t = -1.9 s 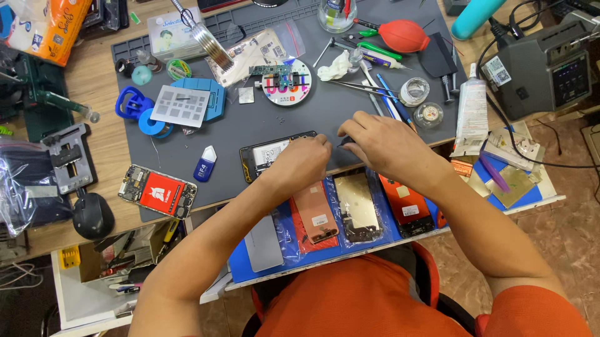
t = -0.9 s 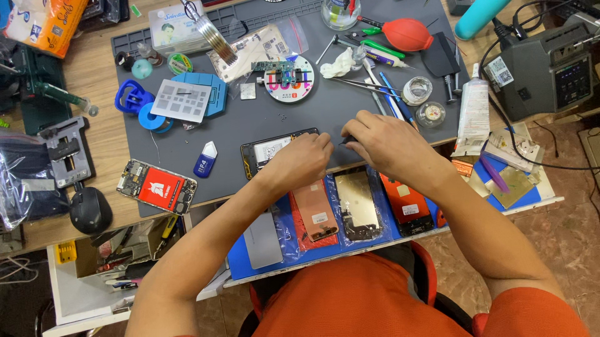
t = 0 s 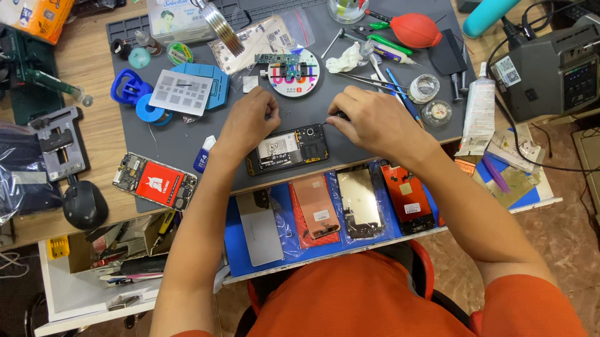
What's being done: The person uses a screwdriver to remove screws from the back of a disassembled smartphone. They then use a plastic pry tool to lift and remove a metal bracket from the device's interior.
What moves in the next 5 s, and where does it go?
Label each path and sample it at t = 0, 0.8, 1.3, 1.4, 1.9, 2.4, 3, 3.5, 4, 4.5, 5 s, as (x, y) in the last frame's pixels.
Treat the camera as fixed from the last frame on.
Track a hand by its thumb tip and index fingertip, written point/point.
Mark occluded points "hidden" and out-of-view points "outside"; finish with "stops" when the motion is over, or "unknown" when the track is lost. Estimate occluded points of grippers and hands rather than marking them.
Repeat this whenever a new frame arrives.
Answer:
small grey precision screwdriver: (341, 116) (328, 120) (321, 122) (319, 123) (320, 115) (328, 112) (339, 106) (363, 111) stops
left hand: (275, 111)/(272, 113) (274, 115)/(278, 110) (273, 115)/(277, 111) (273, 115)/(277, 111) (273, 115)/(278, 112) (273, 115)/(278, 111) (275, 114)/(283, 108) (315, 125)/(332, 100) (317, 128)/(331, 111) (315, 130)/(330, 105) (315, 132)/(327, 107)
right hand: (332, 120)/(337, 116) (323, 112)/(328, 120) (312, 120)/(305, 97) (311, 125)/(305, 97) (318, 121)/(310, 90) (323, 117)/(320, 96) (333, 112)/(330, 97) (359, 109)/(363, 98) (362, 111)/(366, 100) stops

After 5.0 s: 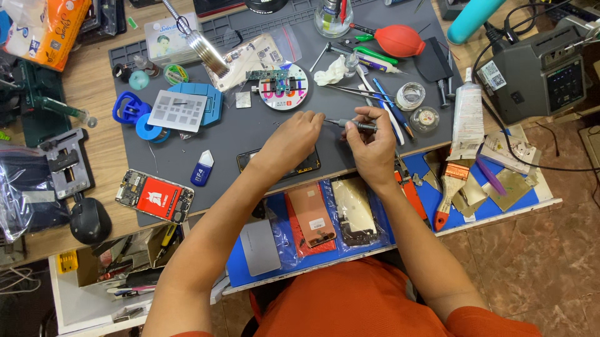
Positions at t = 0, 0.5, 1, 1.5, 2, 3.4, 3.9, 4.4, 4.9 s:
small grey precision screwdriver: (352, 124) (354, 124) (356, 124) (359, 123) (335, 128) hidden hidden (292, 135) (293, 133)
left hand: (307, 142)/(317, 119) (309, 140)/(314, 127) (308, 137)/(313, 125) (306, 139)/(320, 121) (276, 131)/(283, 104) (263, 131)/(270, 113) (272, 140)/(279, 131) (279, 147)/(283, 144) (278, 146)/(283, 143)
right hand: (350, 123)/(357, 111) (351, 122)/(359, 109) (354, 123)/(362, 111) (359, 121)/(367, 111) (329, 127)/(334, 113) (296, 138)/(279, 120) (291, 135)/(283, 121) (291, 137)/(282, 119) (294, 139)/(282, 116)

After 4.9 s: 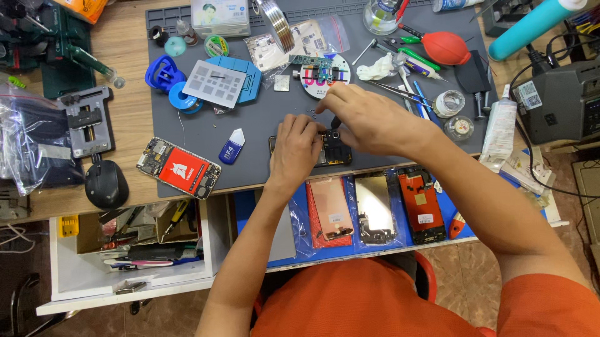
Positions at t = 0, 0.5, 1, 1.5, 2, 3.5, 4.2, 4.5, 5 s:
left hand: (313, 134)/(320, 131) (314, 134)/(320, 131) (314, 134)/(322, 132) (325, 135)/(330, 116) (329, 133)/(335, 109) (304, 118)/(318, 97) (301, 111)/(312, 105) (314, 133)/(318, 128) (321, 135)/(318, 132)
right hand: (335, 129)/(328, 103) (333, 129)/(328, 102) (334, 127)/(330, 102) (335, 128)/(329, 101) (339, 129)/(331, 103) (326, 120)/(332, 110) (324, 127)/(322, 101) (329, 122)/(316, 99) (326, 127)/(320, 101)

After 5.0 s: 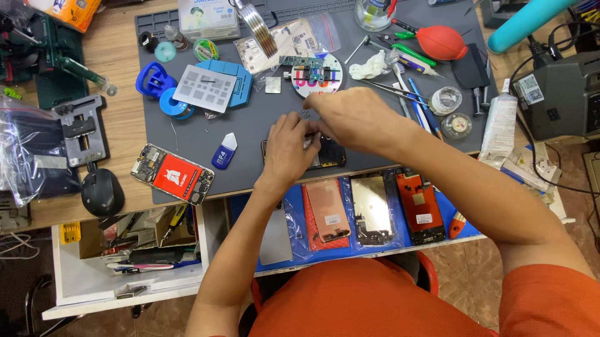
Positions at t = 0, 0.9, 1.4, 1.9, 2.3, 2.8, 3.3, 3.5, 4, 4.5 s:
left hand: (315, 138)/(311, 135) (313, 137)/(312, 133) (312, 134)/(310, 132) (314, 135)/(310, 132) (315, 137)/(311, 133) (300, 115)/(299, 114) (301, 114)/(303, 109) (306, 120)/(311, 113) (308, 122)/(308, 119) (305, 120)/(308, 113)
right hand: (317, 130)/(310, 104) (348, 127)/(346, 114) (345, 132)/(349, 122) (349, 134)/(356, 129) (342, 134)/(347, 128) (350, 136)/(352, 128) (348, 135)/(353, 127) (347, 128)/(360, 125) (347, 130)/(363, 126) (348, 138)/(351, 127)

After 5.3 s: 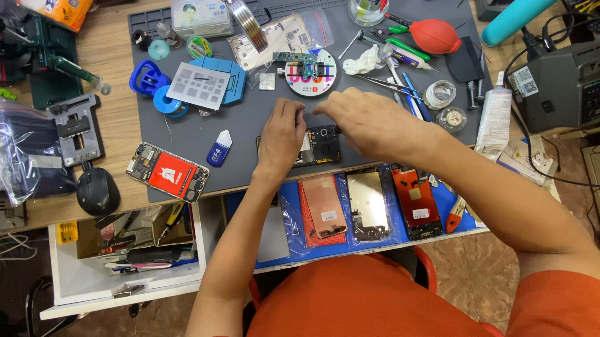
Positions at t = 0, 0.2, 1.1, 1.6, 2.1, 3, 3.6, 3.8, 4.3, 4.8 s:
small grey precision screwdriver: hidden hidden (353, 111) (374, 122) (377, 122) (374, 131) (360, 132) (357, 131) hidden hidden
left hand: (297, 116)/(302, 109) (297, 116)/(302, 109) (309, 126)/(317, 118) (333, 140)/(327, 136) (329, 138)/(327, 132) (315, 115)/(314, 113) (289, 108)/(292, 102) (288, 108)/(295, 101) stops
right hand: (338, 130)/(330, 110) (334, 126)/(332, 104) (347, 114)/(350, 107) (376, 122)/(372, 114) (379, 123)/(377, 115) (375, 130)/(372, 122) (350, 132)/(353, 128) (348, 131)/(351, 126) (330, 125)/(341, 120) (322, 133)/(316, 107)

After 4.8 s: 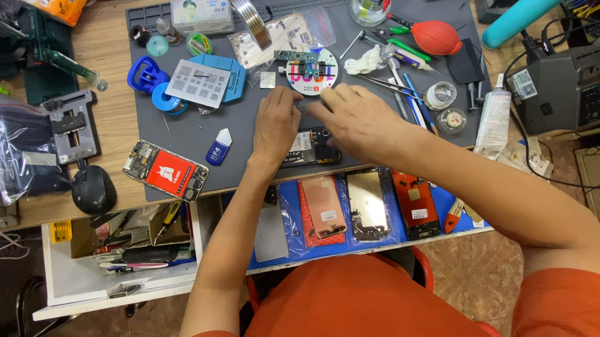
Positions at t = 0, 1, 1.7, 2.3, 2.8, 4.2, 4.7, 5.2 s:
small grey precision screwdriver: hidden hidden hidden (347, 100) (348, 122) hidden hidden hidden
left hand: (289, 106)/(299, 100) (290, 107)/(299, 101) (290, 106)/(299, 100) (306, 112)/(310, 105) (303, 105)/(298, 104) (296, 101)/(296, 100) (292, 96)/(297, 92) (290, 129)/(293, 125)
right hand: (325, 133)/(319, 107) (332, 128)/(329, 110) (335, 129)/(332, 109) (343, 104)/(343, 99) (334, 125)/(338, 121) (317, 149)/(305, 128) (311, 139)/(303, 122) (316, 138)/(301, 115)

